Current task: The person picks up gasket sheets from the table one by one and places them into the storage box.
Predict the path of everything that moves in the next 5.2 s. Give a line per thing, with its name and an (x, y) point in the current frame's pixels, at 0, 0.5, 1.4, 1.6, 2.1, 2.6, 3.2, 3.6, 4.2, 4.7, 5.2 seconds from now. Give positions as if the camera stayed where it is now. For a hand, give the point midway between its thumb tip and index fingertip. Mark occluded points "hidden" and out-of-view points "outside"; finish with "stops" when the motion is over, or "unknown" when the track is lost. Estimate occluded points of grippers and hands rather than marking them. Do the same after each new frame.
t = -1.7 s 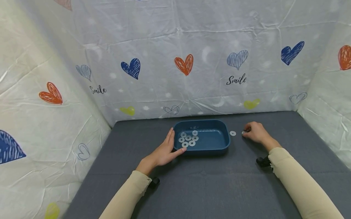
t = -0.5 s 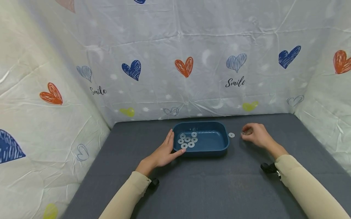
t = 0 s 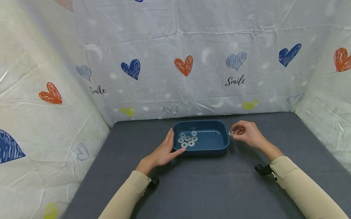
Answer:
small silver washer gasket: (233, 131) (219, 133) (202, 132) (201, 133) (200, 135) stops
right hand: (219, 132) (206, 133) (191, 133) (190, 133) (189, 134) (189, 133) (200, 132) (212, 132) (221, 133) (223, 133) (220, 132)

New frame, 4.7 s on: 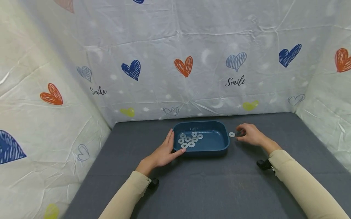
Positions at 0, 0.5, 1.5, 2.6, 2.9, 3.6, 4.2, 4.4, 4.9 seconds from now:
small silver washer gasket: (232, 134) (232, 134) (232, 135) (233, 134) (234, 133) (233, 132) (228, 134) (227, 134) (224, 135)
right hand: (224, 134) (220, 133) (219, 134) (220, 134) (220, 133) (220, 132) (216, 134) (214, 135) (211, 135)

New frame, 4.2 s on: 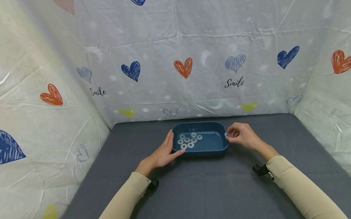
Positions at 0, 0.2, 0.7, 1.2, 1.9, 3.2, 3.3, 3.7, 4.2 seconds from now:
small silver washer gasket: (228, 134) (226, 135) (223, 135) (219, 135) (212, 137) (201, 138) (200, 138) (198, 140) (198, 141)
right hand: (215, 135) (213, 136) (210, 135) (207, 135) (199, 136) (188, 138) (188, 138) (187, 140) (186, 142)

